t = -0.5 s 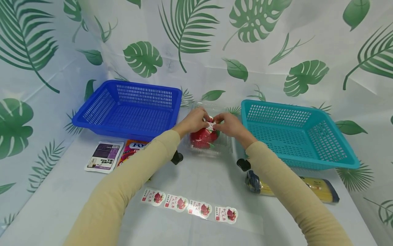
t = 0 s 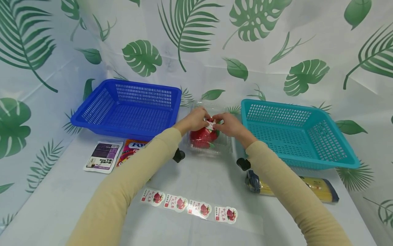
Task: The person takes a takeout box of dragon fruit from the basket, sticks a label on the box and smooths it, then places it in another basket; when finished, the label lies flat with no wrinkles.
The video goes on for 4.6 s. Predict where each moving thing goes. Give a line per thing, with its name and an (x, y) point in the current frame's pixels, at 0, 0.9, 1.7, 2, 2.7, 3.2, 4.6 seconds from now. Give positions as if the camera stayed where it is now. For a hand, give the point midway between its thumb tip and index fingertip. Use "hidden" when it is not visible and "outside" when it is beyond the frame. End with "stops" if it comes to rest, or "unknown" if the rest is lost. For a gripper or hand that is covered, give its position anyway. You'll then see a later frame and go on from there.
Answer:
left hand: (216, 122) (215, 124) (215, 122) (215, 122) (214, 123) (215, 122) (220, 137)
right hand: (220, 122) (219, 125) (219, 125) (220, 124) (220, 125) (220, 125) (230, 128)

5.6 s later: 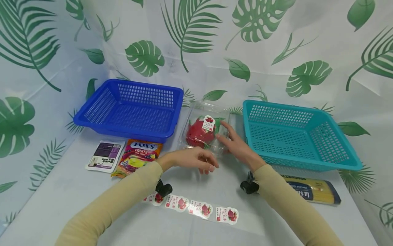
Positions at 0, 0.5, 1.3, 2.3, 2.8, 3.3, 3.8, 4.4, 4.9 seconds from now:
clear takeout box of dragon fruit: (204, 131) (202, 130) (216, 111) (241, 100) (273, 107) (296, 121) (295, 129) (292, 133) (290, 135)
white dragon fruit label: (209, 124) (205, 124) (220, 104) (247, 94) (280, 100) (302, 113) (298, 120) (293, 125) (292, 128)
left hand: (221, 167) (224, 173) (237, 170) (259, 141) stops
right hand: (225, 128) (222, 128) (239, 110) (268, 100) (302, 106) (326, 116) (320, 118) (312, 124) (312, 130)

